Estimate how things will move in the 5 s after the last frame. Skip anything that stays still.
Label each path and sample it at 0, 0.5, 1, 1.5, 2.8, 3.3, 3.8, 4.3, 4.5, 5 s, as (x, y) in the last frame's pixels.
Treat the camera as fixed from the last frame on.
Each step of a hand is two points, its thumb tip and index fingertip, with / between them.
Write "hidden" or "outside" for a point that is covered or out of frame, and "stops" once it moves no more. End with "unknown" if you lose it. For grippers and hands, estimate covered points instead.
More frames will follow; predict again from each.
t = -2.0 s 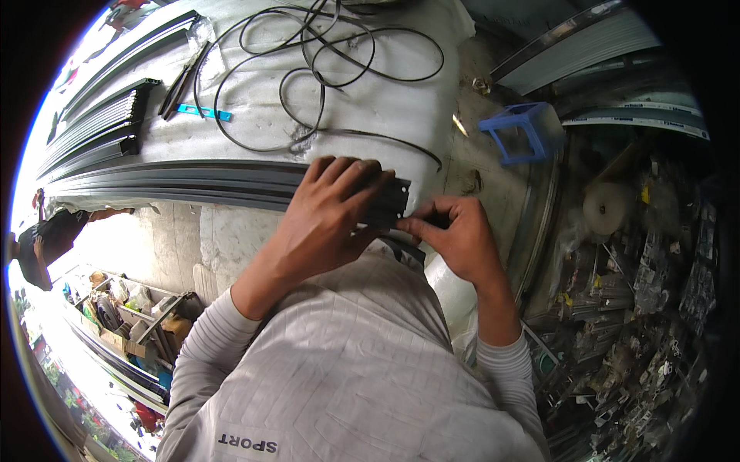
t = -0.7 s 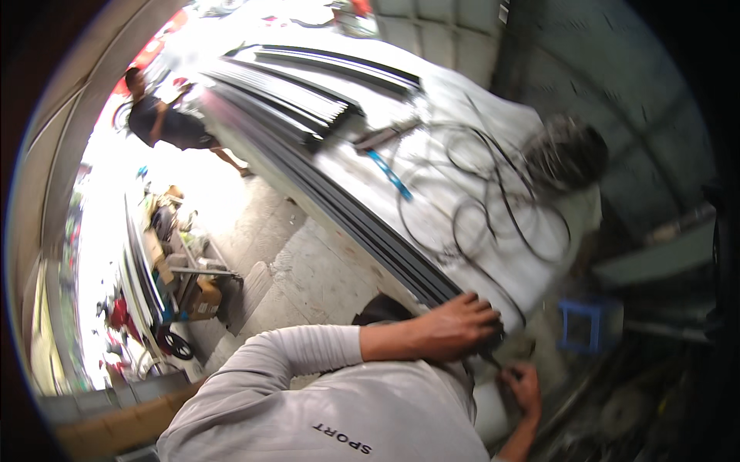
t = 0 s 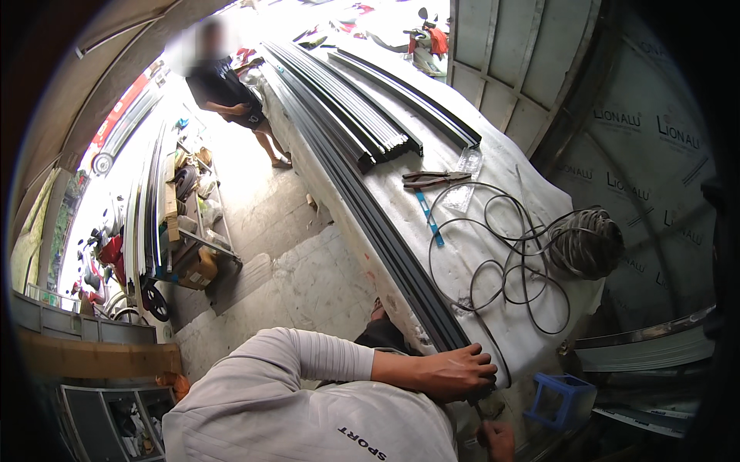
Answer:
black rubber seal strip: (490, 340) (491, 338) (491, 337) (491, 338) (493, 342) (495, 342) (495, 343) (497, 344) (499, 347) (507, 355)
left hand: (467, 394)/(479, 384) (468, 394)/(477, 384) (470, 392)/(480, 383) (470, 392)/(478, 382) (466, 395)/(475, 388) (462, 397)/(472, 390) (458, 400)/(469, 393) stops
right hand: (478, 423)/(472, 432) (481, 426)/(472, 434) (489, 426)/(478, 434) (485, 425)/(475, 433) (480, 421)/(470, 435) (479, 428)/(471, 437) (476, 431)/(465, 442) (473, 431)/(464, 441) (470, 413)/(456, 428) (477, 430)/(464, 443)

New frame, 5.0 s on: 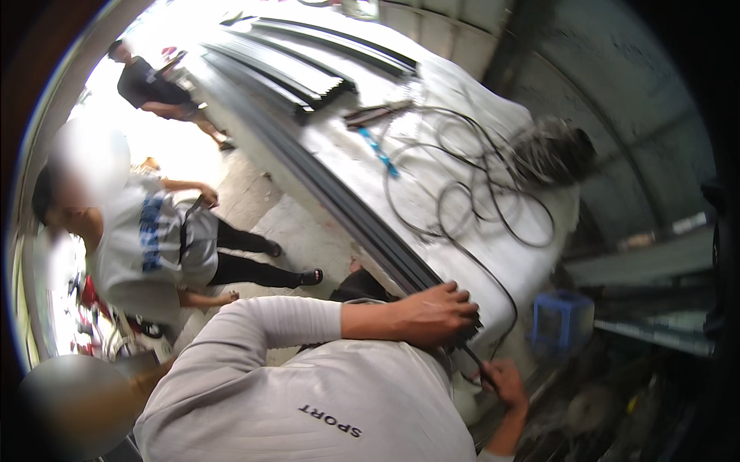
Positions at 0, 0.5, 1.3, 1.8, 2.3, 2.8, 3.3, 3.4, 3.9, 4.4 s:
long dark grey aluminium profile: (317, 181) (374, 233) (364, 223) (365, 226) (332, 197) (324, 189) (326, 187) (325, 188) (320, 189) (320, 185)
black rubber seal strip: (491, 275) (489, 284) (552, 344) (492, 298) (487, 291) (485, 286) (483, 285) (482, 283) (481, 282) (477, 279)
left hand: (448, 337)/(462, 325) (442, 343)/(473, 322) (441, 344)/(473, 320) (443, 344)/(475, 319) (448, 343)/(474, 323) (453, 336)/(472, 320) (454, 335)/(473, 319) (455, 334)/(473, 319) (453, 337)/(478, 319) (454, 338)/(467, 324)
right hand: (481, 360)/(471, 377) (447, 376)/(450, 377) (615, 426)/(624, 422) (498, 373)/(506, 351) (483, 376)/(479, 378) (469, 362)/(464, 372) (466, 348)/(461, 360) (475, 349)/(465, 366) (469, 345)/(463, 363) (469, 346)/(464, 367)

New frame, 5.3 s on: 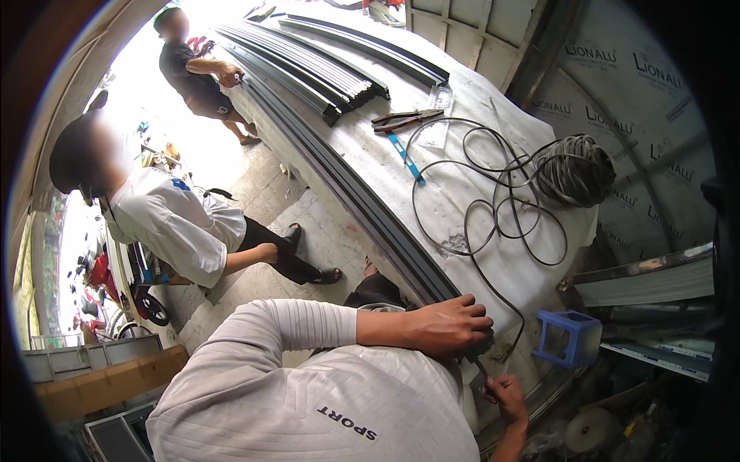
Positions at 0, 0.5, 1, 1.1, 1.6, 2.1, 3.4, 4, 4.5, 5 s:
long dark grey aluminium profile: (343, 187) (341, 185) (382, 223) (384, 223) (380, 217) (397, 217) (405, 226) (401, 230) (398, 238) (396, 234)
black rubber seal strip: (495, 291) (499, 292) (514, 300) (513, 298) (489, 331) (518, 381) (495, 376) (488, 369) (481, 369) (478, 365)
left hand: (458, 351)/(483, 338) (462, 344)/(481, 332) (460, 347)/(484, 332) (459, 346)/(483, 332) (449, 346)/(482, 326) (465, 348)/(498, 345) (468, 351)/(499, 342) (462, 352)/(491, 344) (453, 357)/(483, 350) (457, 354)/(481, 347)
right hand: (490, 378)/(482, 396) (481, 368)/(479, 380) (470, 369)/(470, 370) (473, 370)/(470, 376) (457, 388)/(450, 411) (570, 381)/(576, 378) (497, 388)/(493, 389) (483, 376)/(473, 382) (461, 367)/(455, 379) (461, 365)/(456, 375)

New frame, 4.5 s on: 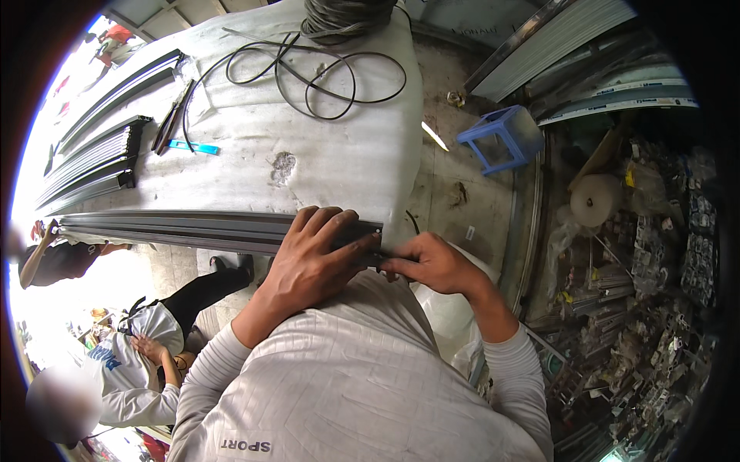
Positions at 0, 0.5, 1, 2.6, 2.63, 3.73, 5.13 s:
long dark grey aluminium profile: (202, 229) (200, 227) (197, 224) (194, 213) (196, 211) (197, 210) (154, 227)
black rubber seal strip: (393, 255) (393, 252) (398, 255) (400, 226) (401, 226) (392, 237) (421, 236)
left hand: (360, 265)/(377, 236) (360, 260)/(373, 235) (357, 256)/(370, 231) (367, 244)/(387, 215) (367, 243)/(386, 213) (362, 241)/(377, 203) (371, 238)/(379, 206)
right hand: (381, 266)/(391, 278) (383, 262)/(393, 271) (400, 258)/(403, 260) (405, 225)/(392, 241) (400, 229)/(391, 254) (385, 247)/(392, 261) (426, 241)/(443, 258)

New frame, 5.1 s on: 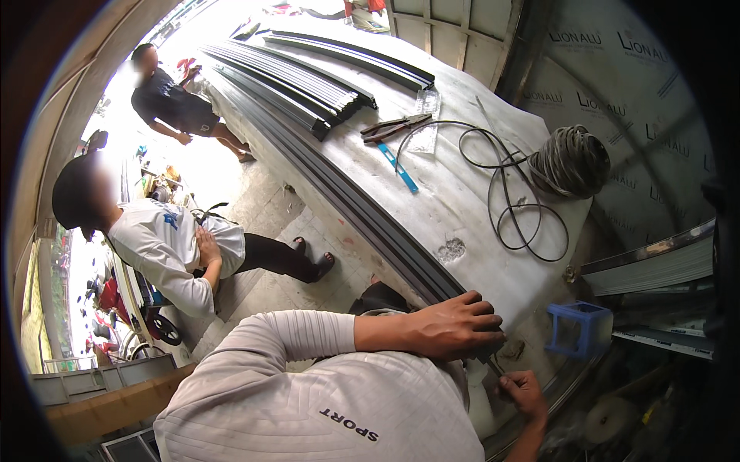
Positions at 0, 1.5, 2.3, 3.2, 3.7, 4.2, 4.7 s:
long dark grey aluminium profile: (335, 199) (335, 199) (336, 199) (334, 201) (330, 202) (330, 206) (316, 210)
black rubber seal strip: (498, 371) (494, 373) (491, 369) (491, 371) (481, 365) (473, 373) hidden
left hand: (479, 351)/(502, 336) (474, 355)/(500, 340) (477, 356)/(502, 340) (474, 358)/(499, 341) (468, 361)/(495, 343) (488, 356)/(464, 345) (504, 386)/(464, 368)
right hand: (501, 376)/(499, 394) (496, 377)/(492, 394) (491, 372)/(487, 384) (489, 375)/(485, 390) (476, 367)/(470, 378) (466, 371)/(467, 380) (450, 409)/(455, 403)

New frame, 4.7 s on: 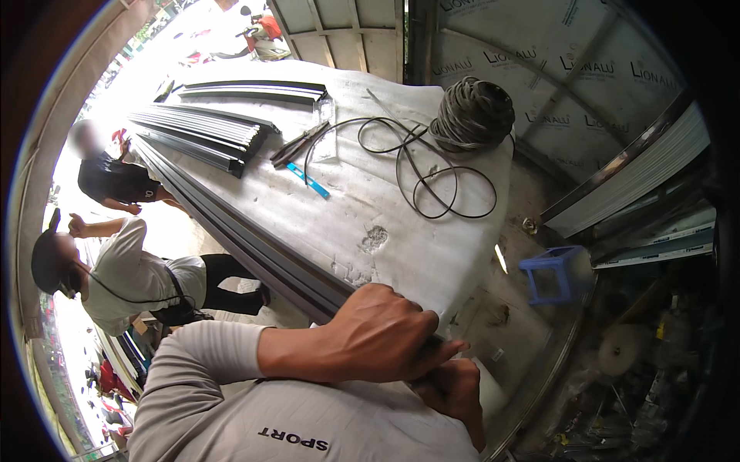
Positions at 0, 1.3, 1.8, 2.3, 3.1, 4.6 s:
long dark grey aluminium profile: (243, 240) (297, 211) (287, 205) (272, 200) stops
black rubber seal strip: hidden hidden (282, 109) (309, 152) (340, 203) (340, 203)
spool of grey weatherstrip: (473, 115) (473, 115) (473, 115) (498, 132) (518, 78) (387, 12)
left hand: (446, 350)/(396, 341) (435, 300)/(445, 271) (372, 270)/(369, 233) (254, 235)/(247, 220) (266, 249)/(257, 238) (116, 324)/(123, 312)

